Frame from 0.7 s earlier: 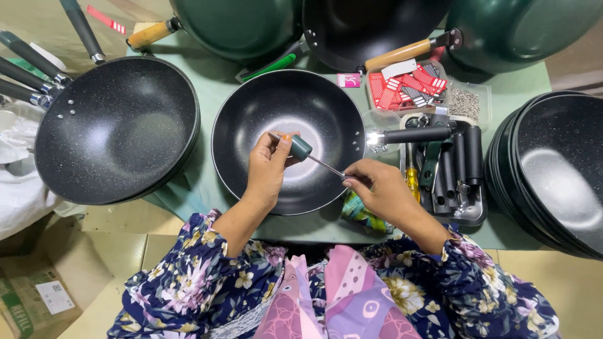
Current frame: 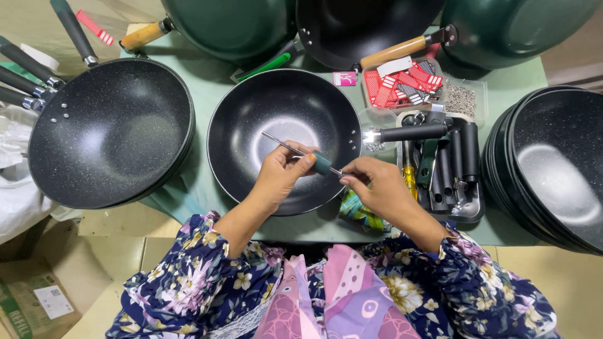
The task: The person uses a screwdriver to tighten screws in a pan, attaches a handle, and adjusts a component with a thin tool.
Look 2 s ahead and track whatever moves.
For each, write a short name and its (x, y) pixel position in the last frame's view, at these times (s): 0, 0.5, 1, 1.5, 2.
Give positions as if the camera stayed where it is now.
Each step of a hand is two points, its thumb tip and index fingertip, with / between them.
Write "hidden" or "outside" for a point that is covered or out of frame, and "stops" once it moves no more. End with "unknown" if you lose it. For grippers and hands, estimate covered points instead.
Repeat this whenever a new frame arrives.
dark green cylindrical handle piece: (321, 163) (329, 169) (298, 147) (322, 164) (331, 167)
left hand: (316, 155)/(312, 152) (325, 165)/(319, 157) (291, 141)/(274, 126) (315, 159)/(307, 145) (323, 166)/(315, 152)

